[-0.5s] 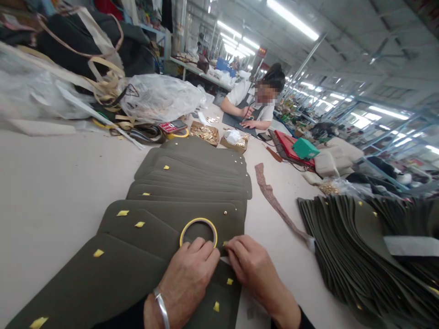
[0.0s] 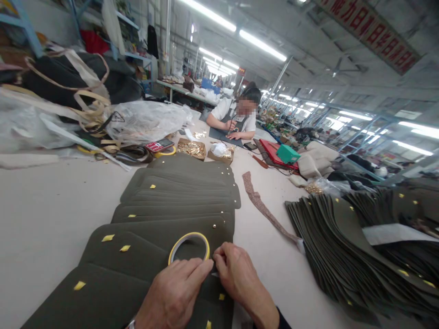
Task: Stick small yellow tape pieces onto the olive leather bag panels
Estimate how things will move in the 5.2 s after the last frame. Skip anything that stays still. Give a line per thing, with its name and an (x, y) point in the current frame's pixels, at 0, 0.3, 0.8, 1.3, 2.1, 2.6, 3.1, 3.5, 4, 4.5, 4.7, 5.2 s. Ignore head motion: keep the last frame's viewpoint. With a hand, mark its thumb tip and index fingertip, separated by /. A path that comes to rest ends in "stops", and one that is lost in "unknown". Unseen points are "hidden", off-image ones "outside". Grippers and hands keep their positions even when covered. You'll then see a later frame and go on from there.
yellow tape roll: (189, 251) (194, 257) (196, 253) (192, 248) (187, 242) (188, 242) (181, 242) (180, 235) (193, 236) (203, 248) (207, 249) (209, 245)
small yellow tape piece: hidden hidden hidden (224, 234) hidden hidden hidden (218, 265) (218, 265) hidden hidden hidden
left hand: (199, 274)/(215, 264) (205, 274)/(213, 246) (208, 272)/(217, 255) unknown
right hand: (221, 254)/(217, 262) (226, 268)/(218, 262) (225, 267)/(217, 270) (224, 232)/(220, 237) (219, 229)/(218, 223) (218, 232)/(214, 236) (234, 232)/(230, 229) (219, 249)/(220, 233) (230, 270)/(224, 266) (228, 269)/(220, 262) (228, 270)/(219, 274) (229, 256)/(228, 262)

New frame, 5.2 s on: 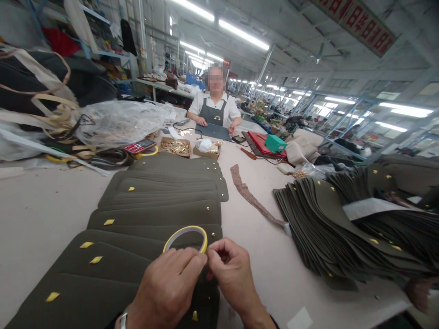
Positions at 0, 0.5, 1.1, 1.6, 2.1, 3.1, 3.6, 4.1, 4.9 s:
yellow tape roll: (185, 243) (185, 241) (182, 239) (186, 238) (189, 250) (178, 245) (177, 244) (172, 238) (185, 250)
small yellow tape piece: hidden hidden hidden hidden hidden (202, 276) (206, 285) stops
left hand: (201, 266)/(205, 268) (196, 264)/(202, 263) (195, 255)/(199, 258) (196, 255)/(208, 248) (203, 270)/(210, 242) (190, 265)/(193, 267) (187, 261)/(193, 265) (189, 251)/(193, 254) (198, 268)/(205, 244)
right hand: (210, 251)/(210, 257) (215, 235)/(212, 242) (219, 238)/(213, 242) (218, 235)/(212, 235) (212, 266)/(204, 270) (218, 270)/(217, 280) (221, 268)/(218, 267) (220, 269)/(215, 278) (211, 266)/(201, 266)

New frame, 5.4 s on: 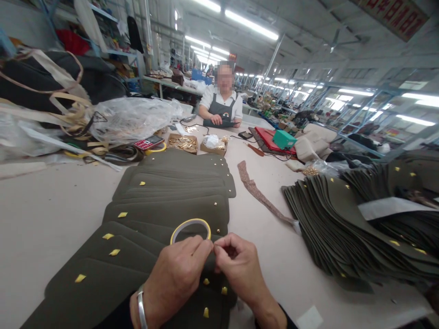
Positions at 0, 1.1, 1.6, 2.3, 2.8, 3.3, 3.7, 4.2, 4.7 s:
yellow tape roll: (191, 235) (188, 227) (186, 228) (189, 229) (187, 231) (193, 222) (195, 223) (190, 230) (185, 222)
small yellow tape piece: (213, 244) (216, 230) hidden hidden hidden (216, 245) (216, 245) (216, 245) hidden
left hand: (206, 251)/(208, 260) (200, 240)/(203, 244) (198, 240)/(203, 245) (201, 239)/(205, 218) (202, 238)/(207, 240) (207, 239)/(209, 243) (206, 242)/(208, 246) (201, 243)/(206, 247) (198, 235)/(204, 237)
right hand: (216, 248)/(214, 255) (223, 228)/(223, 221) (219, 230)/(214, 233) (215, 236)/(207, 232) (216, 239)/(208, 243) (220, 216)/(218, 219) (219, 216)/(216, 218) (219, 218)/(215, 221) (222, 233)/(218, 240)

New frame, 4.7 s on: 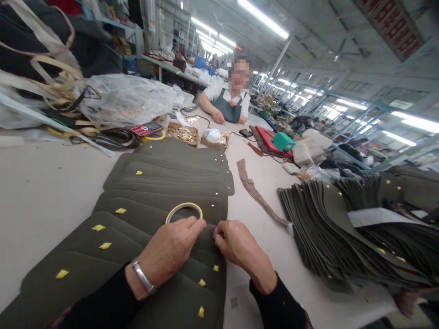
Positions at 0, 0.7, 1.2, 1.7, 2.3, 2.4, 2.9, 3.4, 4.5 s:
yellow tape roll: (184, 218) (195, 221) (183, 213) (185, 211) (184, 213) (185, 211) (186, 217) (185, 214) (187, 223)
small yellow tape piece: hidden hidden hidden (212, 206) (211, 207) (210, 205) (211, 210) (212, 220) (212, 220)
left hand: (197, 233)/(203, 234) (205, 236)/(213, 225) (197, 224)/(202, 228) (197, 229)/(200, 231) (197, 226)/(200, 229) (197, 225)/(199, 229) (194, 235)/(201, 239) (198, 230)/(205, 216) (203, 237)/(203, 241)
right hand: (220, 231)/(216, 237) (217, 236)/(209, 239) (209, 218)/(206, 222) (215, 205)/(212, 210) (220, 204)/(217, 204) (217, 207)/(213, 209) (216, 211)/(210, 211) (222, 214)/(217, 205) (216, 231)/(214, 234)

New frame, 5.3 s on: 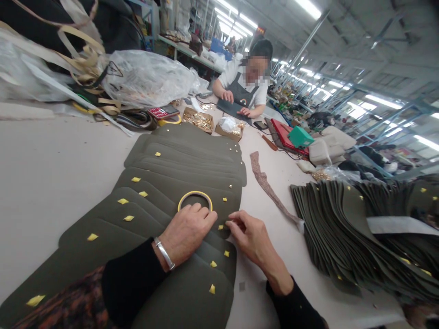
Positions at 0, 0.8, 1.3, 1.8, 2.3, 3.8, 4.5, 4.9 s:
yellow tape roll: (195, 206) (203, 203) (211, 210) (210, 201) (199, 189) (199, 192) (204, 189) (208, 196)
small yellow tape piece: hidden hidden hidden (229, 211) (235, 200) (228, 210) hidden hidden
left hand: (208, 221)/(209, 224) (212, 219)/(221, 216) (221, 226)/(231, 208) (226, 219)/(224, 226) (215, 200)/(214, 205) (212, 207)/(211, 209) (214, 204)/(221, 202) (218, 210)/(229, 191)
right hand: (229, 224)/(228, 221) (228, 233)/(226, 244) (233, 224)/(225, 227) (234, 214)/(230, 217) (235, 196)/(233, 200) (236, 213)/(232, 213) (229, 219)/(224, 225) (231, 212)/(223, 207)

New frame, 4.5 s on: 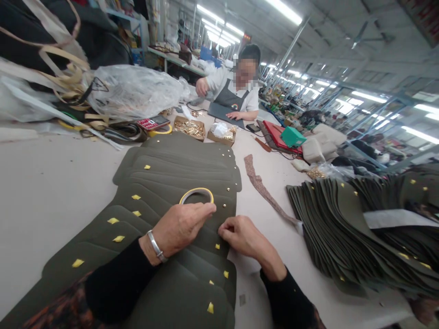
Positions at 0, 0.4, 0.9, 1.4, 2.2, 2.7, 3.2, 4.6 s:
yellow tape roll: (196, 200) (201, 207) (197, 208) (199, 206) (197, 207) (200, 198) (202, 208) (198, 202)
small yellow tape piece: hidden hidden (218, 217) (224, 206) hidden hidden hidden hidden
left hand: (207, 215)/(215, 212) (212, 221)/(222, 200) (212, 219)/(213, 225) (209, 224)/(211, 226) (206, 223)/(211, 226) (206, 214)/(213, 217) (213, 219)/(220, 200) (210, 216)/(211, 225)
right hand: (225, 229)/(220, 236) (225, 222)/(216, 218) (224, 221)/(218, 224) (228, 207)/(225, 210) (227, 209)/(222, 210) (225, 219)/(220, 219) (224, 219)/(216, 217) (223, 217)/(220, 222)

